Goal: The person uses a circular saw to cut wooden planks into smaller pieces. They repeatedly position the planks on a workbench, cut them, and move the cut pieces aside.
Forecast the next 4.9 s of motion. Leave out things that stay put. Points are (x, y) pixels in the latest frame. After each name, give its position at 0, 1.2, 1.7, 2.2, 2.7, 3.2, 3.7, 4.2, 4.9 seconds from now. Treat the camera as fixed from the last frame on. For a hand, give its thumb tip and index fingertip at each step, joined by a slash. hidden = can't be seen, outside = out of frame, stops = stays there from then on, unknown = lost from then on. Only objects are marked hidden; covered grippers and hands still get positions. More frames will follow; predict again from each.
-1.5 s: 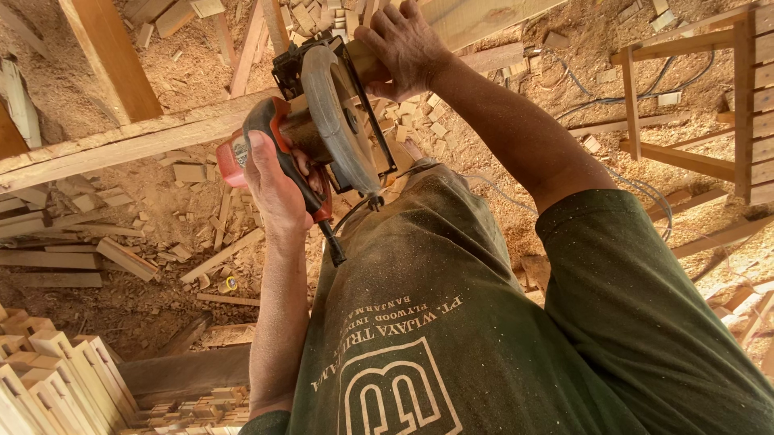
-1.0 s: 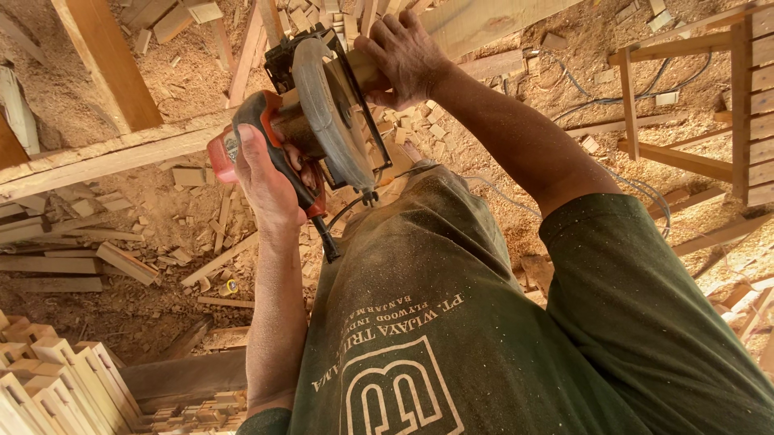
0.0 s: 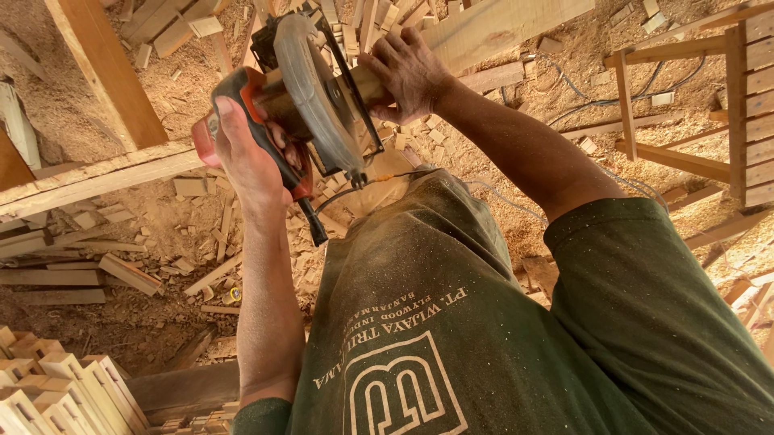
red and black circular saw: (287, 104) (231, 219) (259, 202) (322, 171) (325, 151) (324, 147) (322, 139) (319, 129) (311, 111)
short wooden plank with notched ends: (469, 39) (493, 34) (466, 43) (469, 51) stops
left hand: (216, 105)/(246, 85) (155, 249)/(189, 207) (199, 230)/(221, 190) (270, 182)/(291, 147) (273, 162)/(291, 139) (270, 151)/(288, 128) (264, 143)/(296, 136) (258, 130)/(292, 122) (250, 110)/(286, 121)
right hand: (375, 113)/(362, 56) (541, 1)/outside (488, 56)/(497, 80) (382, 96)/(380, 41) unknown

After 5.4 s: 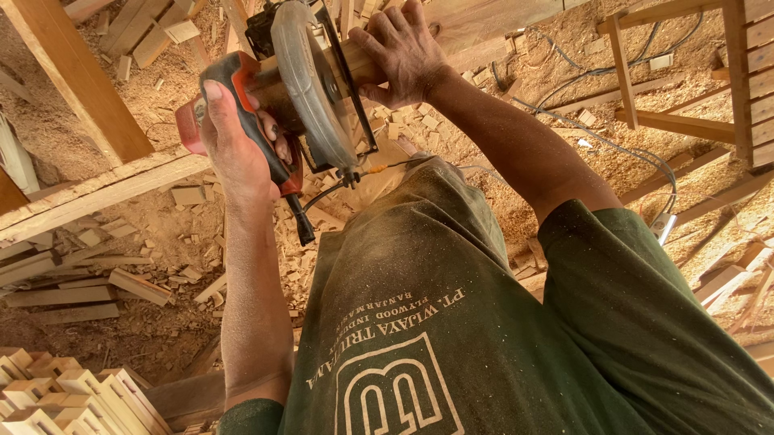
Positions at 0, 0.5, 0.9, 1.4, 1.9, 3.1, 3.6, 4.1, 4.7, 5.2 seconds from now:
red and black circular saw: (275, 88) (255, 50) (237, 75) (254, 166) (306, 170) (323, 163) (318, 160) (312, 150) (306, 143) (299, 137)
left hand: (203, 87)/(242, 86) (167, 14)/(215, 43) (141, 59)/(202, 80) (182, 193)/(207, 150) (246, 190)/(258, 154) (271, 193)/(280, 156) (266, 187)/(270, 151) (258, 175)/(272, 146) (253, 168)/(261, 135) (242, 157)/(255, 124)
right hand: (365, 87)/(355, 33) (365, 87)/(353, 30) (387, 106)/(355, 46) (364, 71)/(365, 55) (372, 100)/(356, 46) stops

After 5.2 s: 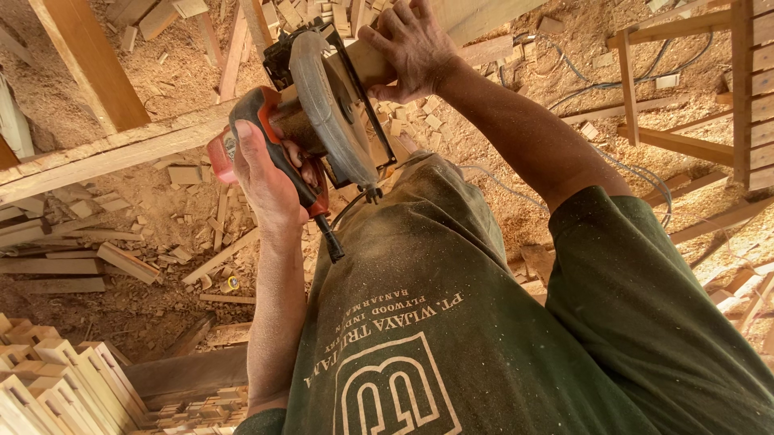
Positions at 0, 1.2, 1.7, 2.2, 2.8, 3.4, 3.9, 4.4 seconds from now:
red and black circular saw: (296, 114) (284, 87) (265, 58) (216, 137) (250, 328) (313, 387) (331, 391) (347, 378)
short wooden plank with notched ends: (460, 22) (462, 19) (469, 12) (435, 29) (373, 72) (345, 122) (366, 110) (405, 82)
left hand: (236, 127)/(253, 97) (213, 89)/(257, 86) (183, 39)/(234, 65) (140, 153)/(156, 125) (223, 334)/(234, 323) (293, 396)/(301, 382) (309, 402)/(313, 388) (324, 397)/(331, 389)
right hand: (374, 91)/(363, 33) (374, 93)/(365, 31) (372, 90)/(365, 29) (375, 100)/(366, 39) (382, 65)/(371, 8) (361, 104)/(332, 28) (369, 98)/outside (400, 85)/outside

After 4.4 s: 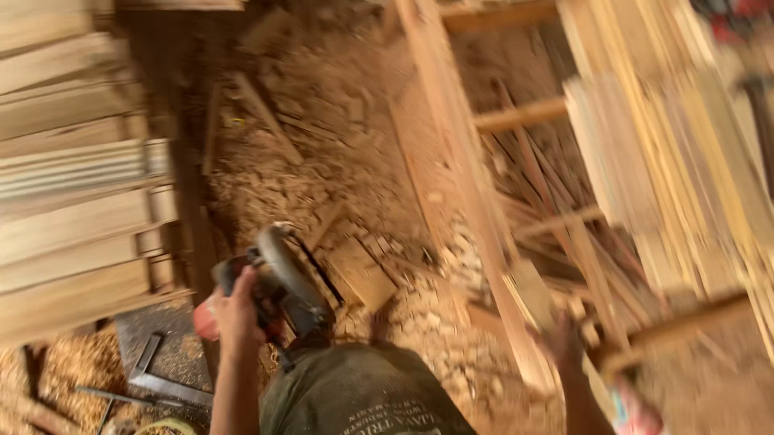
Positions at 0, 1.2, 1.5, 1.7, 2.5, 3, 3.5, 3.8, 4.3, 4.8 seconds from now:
red and black circular saw: (269, 296) (274, 324) (265, 339) (247, 356) (153, 400) (129, 378) (127, 370) (123, 372) (134, 375) (149, 352)
short wooden plank with notched ends: (559, 338) (547, 278) stops
left hand: (249, 273)/(244, 277) (238, 315)/(237, 321) (217, 352)/(221, 356) (194, 388)/(203, 390) (174, 433)/(175, 432) (152, 405)/(155, 396) (151, 411)/(150, 394) (143, 408)/(143, 390) (125, 426)/(141, 404) (228, 378)/(239, 391)
right hand: (522, 325)/(562, 303) (394, 320)/(397, 314) (336, 363)/(346, 353) (318, 356)/(331, 351) (158, 362)/(171, 348) (128, 351)/(134, 350) (130, 363)/(144, 342) (126, 357)/(143, 344) (172, 344)/(175, 330) (433, 335)/(442, 335)

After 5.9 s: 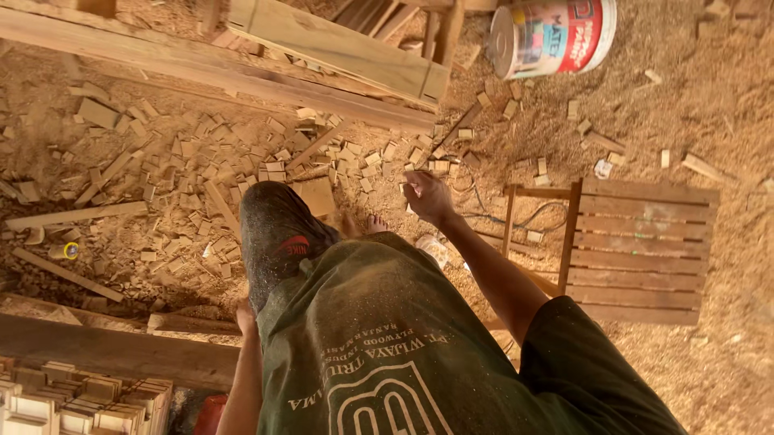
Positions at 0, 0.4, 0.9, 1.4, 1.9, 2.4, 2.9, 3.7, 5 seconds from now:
short wooden plank with notched ends: (339, 51) (339, 54) (323, 74) (426, 159) (457, 143) (405, 160) (407, 186) (406, 150) (386, 145)
left hand: (255, 284)/(260, 296) (263, 264)/(273, 270) (133, 195)/(139, 206) (190, 153)/(190, 159) (254, 116)/(245, 123) (233, 124)/(225, 131) (245, 117)/(236, 127) (228, 122)/(218, 133) (242, 121)/(235, 132)
right hand: (405, 184)/(404, 174) (335, 94)/(355, 38) (337, 109)/(348, 84) (436, 180)/(422, 178) (428, 182)/(439, 177) (410, 173)/(412, 177) (424, 176)/(403, 188) (432, 170)/(401, 160) (394, 165)/(388, 173)

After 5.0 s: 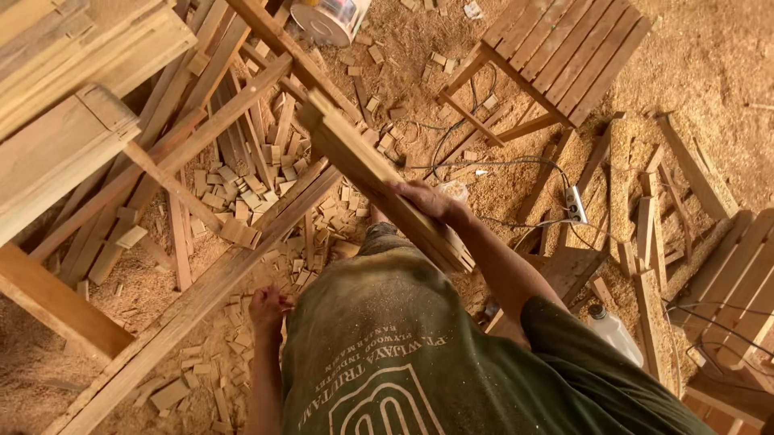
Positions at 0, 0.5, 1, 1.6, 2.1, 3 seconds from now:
short wooden plank with notched ends: (387, 184) (476, 108) (543, 93) (597, 29) outside outside
left hand: (275, 281)/(279, 292) (346, 223)/(338, 214) (411, 169)/(397, 143) (442, 81)/(427, 65) outside outside
right hand: (397, 186)/(392, 193) (448, 152)/(418, 144) (487, 109)/(473, 121) (552, 49)/(543, 60) (568, 23)/(563, 67) outside

